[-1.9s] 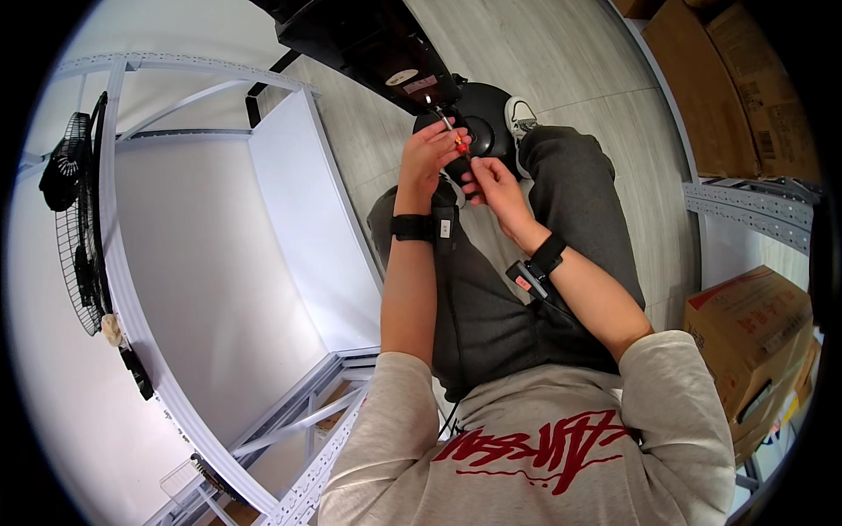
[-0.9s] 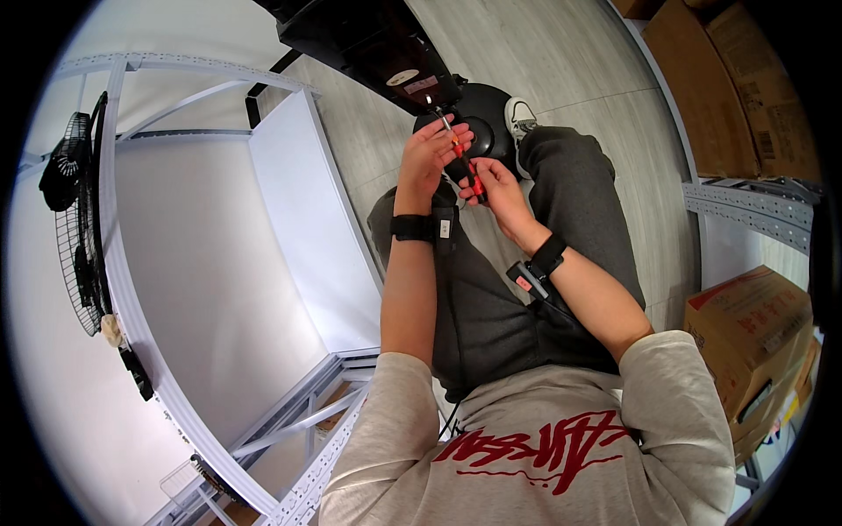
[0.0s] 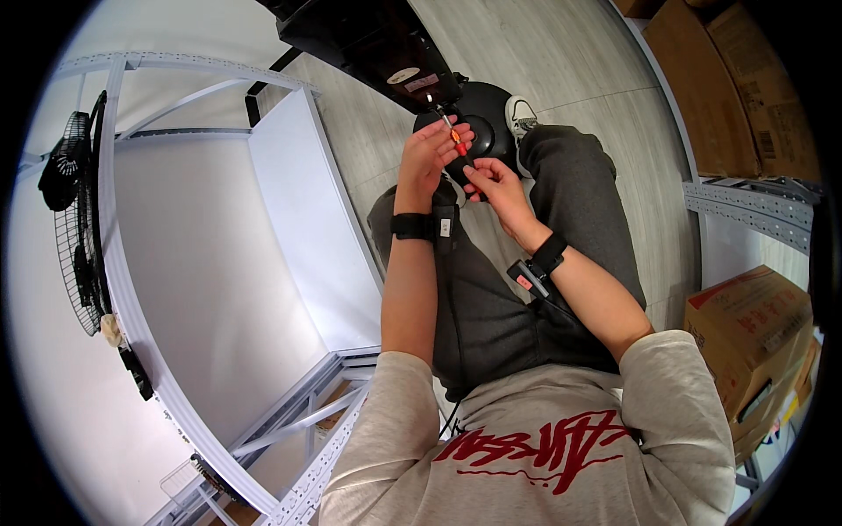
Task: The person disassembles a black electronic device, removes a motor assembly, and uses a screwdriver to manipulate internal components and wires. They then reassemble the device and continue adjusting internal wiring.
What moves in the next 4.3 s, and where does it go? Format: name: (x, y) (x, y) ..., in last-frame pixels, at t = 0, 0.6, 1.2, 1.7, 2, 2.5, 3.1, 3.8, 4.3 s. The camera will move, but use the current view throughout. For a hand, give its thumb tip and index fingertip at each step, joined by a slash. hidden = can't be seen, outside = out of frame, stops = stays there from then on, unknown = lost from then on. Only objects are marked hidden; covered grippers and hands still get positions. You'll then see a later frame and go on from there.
red and black screwdriver: (464, 155) (464, 153) (462, 156) (461, 156) (461, 157) (461, 157) (492, 145) (512, 134) (504, 137)
black pedestal fan stand with motor: (368, 38) (368, 38) (368, 38) (368, 38) (368, 38) (368, 38) (368, 38) (371, 62) (358, 48)
left hand: (446, 126)/(454, 118) (463, 136)/(462, 125) (462, 145)/(460, 133) (463, 143)/(458, 134) (458, 140)/(461, 133) (457, 142)/(458, 133) (421, 120)/(379, 112) outside/(233, 68) (363, 3)/(234, 70)
right hand: (467, 168)/(467, 164) (470, 168)/(466, 164) (453, 182)/(458, 183) (458, 180)/(464, 176) (464, 174)/(459, 175) (467, 170)/(454, 176) (488, 163)/(487, 167) (506, 148)/(501, 157) (500, 150)/(497, 161)

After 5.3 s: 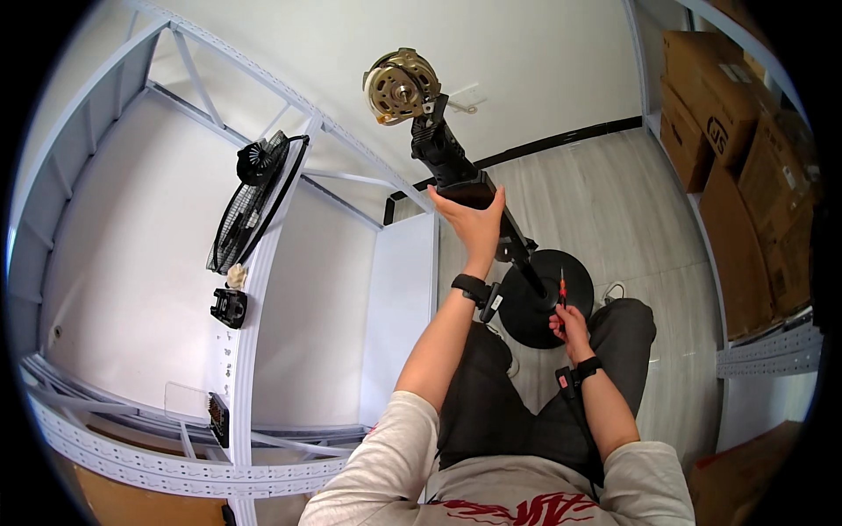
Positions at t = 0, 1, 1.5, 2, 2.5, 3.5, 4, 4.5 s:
red and black screwdriver: (563, 293) (565, 297) (563, 299) (566, 299) (567, 293) (515, 264) (505, 246) (504, 208)
black pedestal fan stand with motor: (484, 210) (475, 211) (475, 211) (475, 211) (475, 211) (479, 193) (486, 187) (488, 165)
small black capacitor: hidden (310, 63) (342, 101) (344, 113) (435, 83) stops
left hand: (501, 189)/(427, 188) (313, 56)/(324, 59) (327, 99)/(356, 112) (339, 125)/(367, 121) (390, 171)/(397, 157) (444, 218)/(483, 167) (445, 208)/(465, 145) (467, 167)/(442, 137)
right hand: (558, 303)/(557, 309) (561, 308)/(562, 312) (560, 308)/(562, 314) (562, 310)/(563, 316) (558, 311)/(560, 304) (490, 266)/(522, 240) (477, 252)/(518, 223) (487, 235)/(503, 183)

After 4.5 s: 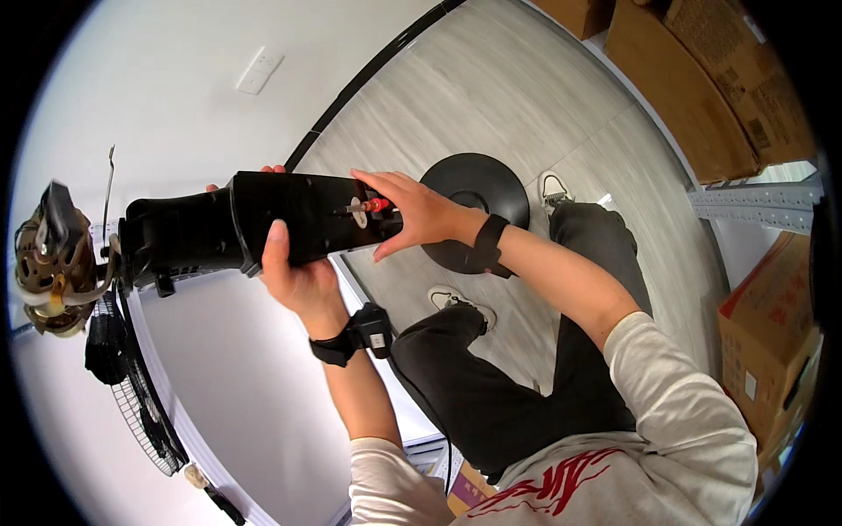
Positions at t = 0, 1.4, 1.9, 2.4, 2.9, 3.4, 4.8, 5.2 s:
red and black screwdriver: (378, 205) (346, 308) (282, 395) (272, 422) (270, 429) (260, 441) (442, 292) (454, 297)
black pedestal fan stand with motor: (305, 216) (368, 224) stops
black slotted cover panel: (225, 505) (225, 505) (214, 507) (210, 504) outside outside (405, 312) (413, 315)
left hand: (280, 223)/(220, 188) (289, 379)/(261, 366) (237, 488)/(215, 497) (225, 502)/(219, 501) outside outside (348, 333)/(372, 297) (374, 318)/(402, 290)
right hand: (378, 256)/(355, 171) (346, 329)/(341, 314) (293, 408)/(291, 401) (284, 433)/(284, 428) (281, 441)/(282, 434) (262, 452)/(268, 439) (438, 307)/(443, 305) (447, 311)/(457, 308)

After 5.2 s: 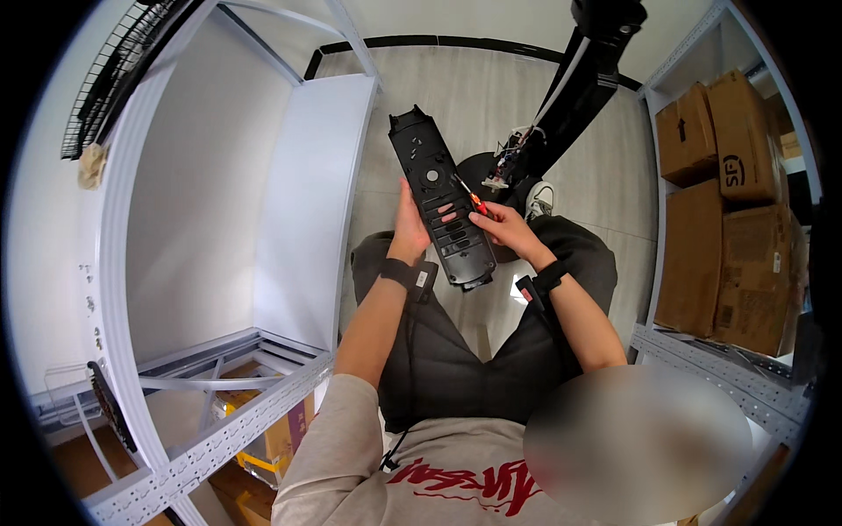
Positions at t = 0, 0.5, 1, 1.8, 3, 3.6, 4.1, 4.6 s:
red and black screwdriver: (484, 210) (511, 185) (483, 201) (477, 169) (461, 195) (457, 194) (464, 183) (465, 180)
black slotted cover panel: (441, 197) (438, 189) (418, 193) (399, 196) (442, 197) stops
round white timer switch: (495, 183) (495, 183) (497, 182) (468, 180) (445, 178) (440, 185) (451, 191) (450, 186)
left hand: (398, 176)/(441, 175) (399, 172)/(440, 173) (380, 177)/(419, 175) (362, 186)/(398, 180) (432, 187)/(438, 180) (438, 193)/(437, 184) (452, 205)/(442, 182) (451, 203)/(439, 180)
right hand: (472, 216)/(474, 222) (494, 185)/(499, 200) (489, 204)/(491, 203) (467, 182)/(478, 175) (457, 198)/(449, 182) (447, 203)/(449, 181) (456, 204)/(456, 173) (453, 201)/(457, 167)

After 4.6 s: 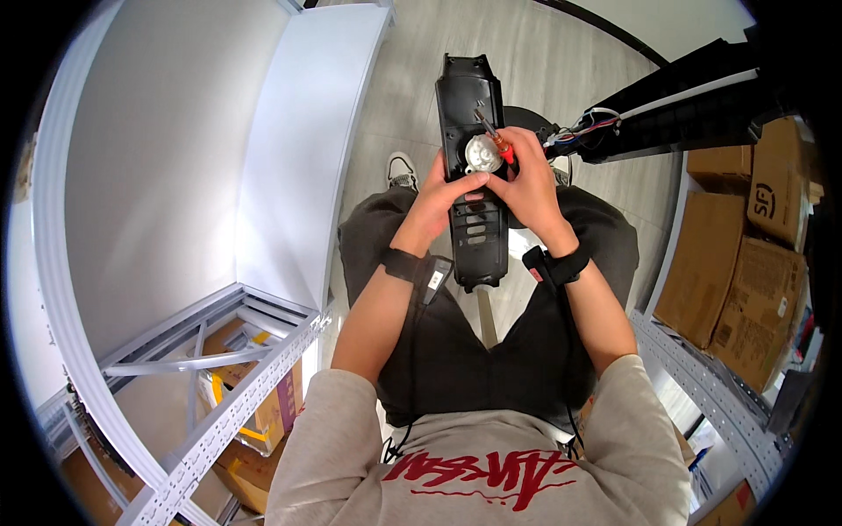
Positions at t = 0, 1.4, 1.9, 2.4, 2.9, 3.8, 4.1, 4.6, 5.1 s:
red and black screwdriver: (505, 151) (513, 153) (516, 157) (516, 149) (520, 148) (518, 143) (528, 139) (521, 142) (511, 132)
round white timer switch: (483, 154) (464, 151) (469, 153) (473, 156) (477, 156) (469, 153) (455, 145) (463, 150) (484, 161)
left hand: (482, 175)/(468, 143) (468, 163)/(456, 142) (468, 163)/(460, 142) (470, 168)/(464, 145) (480, 184)/(468, 149) (469, 159)/(463, 145) (451, 150)/(458, 144) (461, 154)/(462, 146) (478, 166)/(479, 157)
right hand: (486, 174)/(498, 134) (499, 162)/(509, 156) (499, 165)/(512, 168) (485, 162)/(508, 149) (489, 157)/(511, 154) (507, 153)/(518, 135) (520, 154)/(524, 125) (517, 156)/(520, 131) (506, 172)/(505, 139)

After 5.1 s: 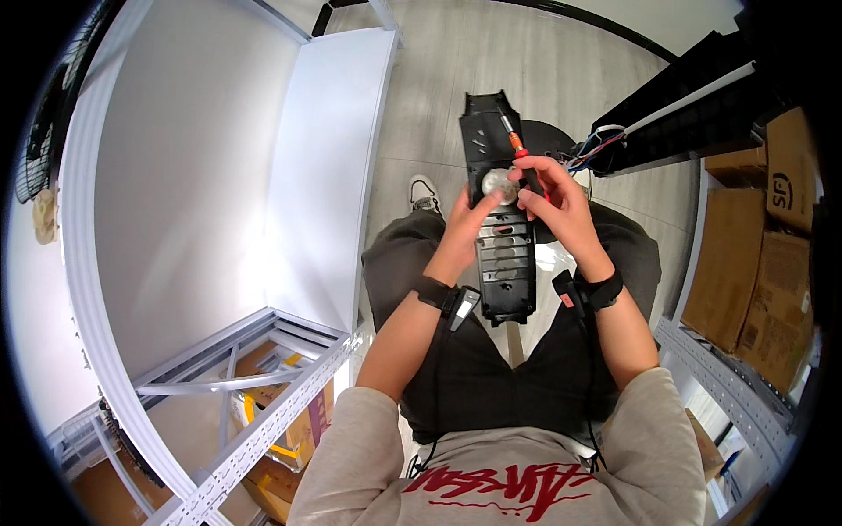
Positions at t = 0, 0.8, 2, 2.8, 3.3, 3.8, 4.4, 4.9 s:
red and black screwdriver: (522, 155) (534, 163) (518, 161) (524, 159) (532, 194) (527, 198) (525, 197) (536, 188)
black slotted cover panel: (499, 208) (493, 208) (491, 207) (488, 205) (483, 198) stops
round white timer switch: (499, 185) (491, 182) (489, 183) (487, 180) (479, 171) stops
left hand: (494, 189)/(495, 180) (486, 185)/(491, 177) (487, 185)/(490, 175) (487, 185)/(489, 174) (481, 180)/(464, 148) (481, 181)/(482, 168) stops
right hand: (520, 196)/(517, 162) (518, 202)/(523, 155) (532, 176)/(516, 164) (542, 181)/(523, 163) (574, 211)/(529, 193) (569, 216)/(524, 198) (562, 207)/(525, 199) (585, 183)/(540, 189)

